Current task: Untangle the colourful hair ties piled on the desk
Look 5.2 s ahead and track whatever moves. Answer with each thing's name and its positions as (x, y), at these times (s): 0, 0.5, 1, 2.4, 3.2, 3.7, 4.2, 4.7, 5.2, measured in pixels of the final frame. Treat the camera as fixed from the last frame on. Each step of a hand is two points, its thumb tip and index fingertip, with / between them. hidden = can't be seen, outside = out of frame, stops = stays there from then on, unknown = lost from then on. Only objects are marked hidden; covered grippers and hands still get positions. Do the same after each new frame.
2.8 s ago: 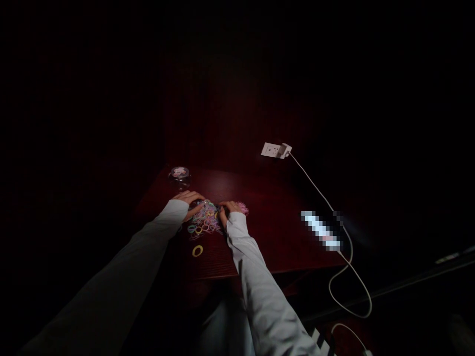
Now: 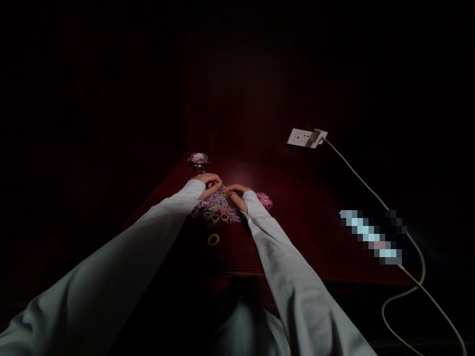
right hand: (227, 193)/(222, 194) (229, 190)/(223, 189) (231, 189)/(225, 189) (226, 201)/(226, 199) (228, 194)/(228, 193) (229, 192)/(229, 191) (232, 187)/(232, 189) (228, 188)/(231, 195) (226, 188)/(229, 194)

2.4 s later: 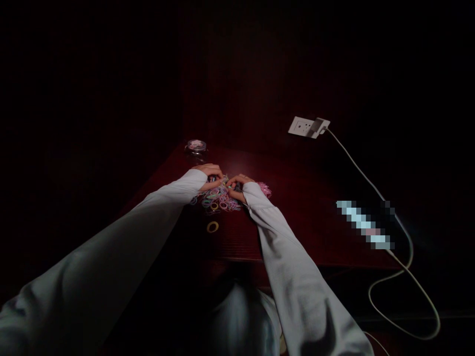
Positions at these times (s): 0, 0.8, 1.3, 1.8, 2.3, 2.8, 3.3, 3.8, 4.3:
left hand: (221, 180)/(221, 183) (223, 173)/(223, 180) (226, 176)/(223, 182) (225, 175)/(223, 181) stops
right hand: (225, 190)/(225, 189) (227, 183)/(227, 183) (228, 182)/(227, 181) (231, 177)/(231, 178) (227, 177)/(230, 185) (225, 177)/(228, 183) (226, 176)/(230, 184) (235, 177)/(236, 182) (229, 175)/(230, 182)

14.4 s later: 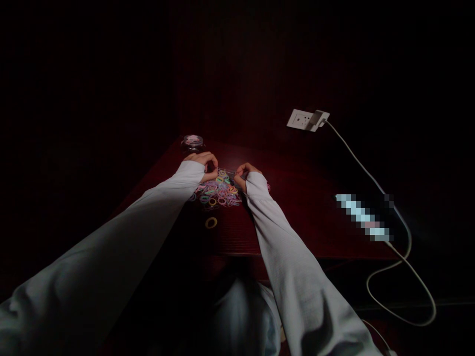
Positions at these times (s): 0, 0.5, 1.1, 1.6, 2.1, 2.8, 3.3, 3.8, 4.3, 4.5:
small pink hair tie: (227, 172) (227, 172) (227, 174) (225, 172) (254, 167) (263, 178) hidden hidden hidden hidden
left hand: (213, 171)/(214, 168) (214, 169)/(214, 167) (218, 175)/(219, 172) (218, 173)/(219, 171) (219, 172)/(218, 171) (212, 164)/(213, 168) (213, 163)/(213, 167) (216, 160)/(211, 169) stops
right hand: (235, 176)/(237, 174) (237, 176)/(238, 174) (229, 178)/(231, 175) (225, 175)/(226, 174) (251, 165)/(251, 170) (263, 174)/(264, 179) (240, 173)/(242, 175) (220, 182)/(220, 178) (226, 171)/(226, 172) (226, 171)/(226, 170)

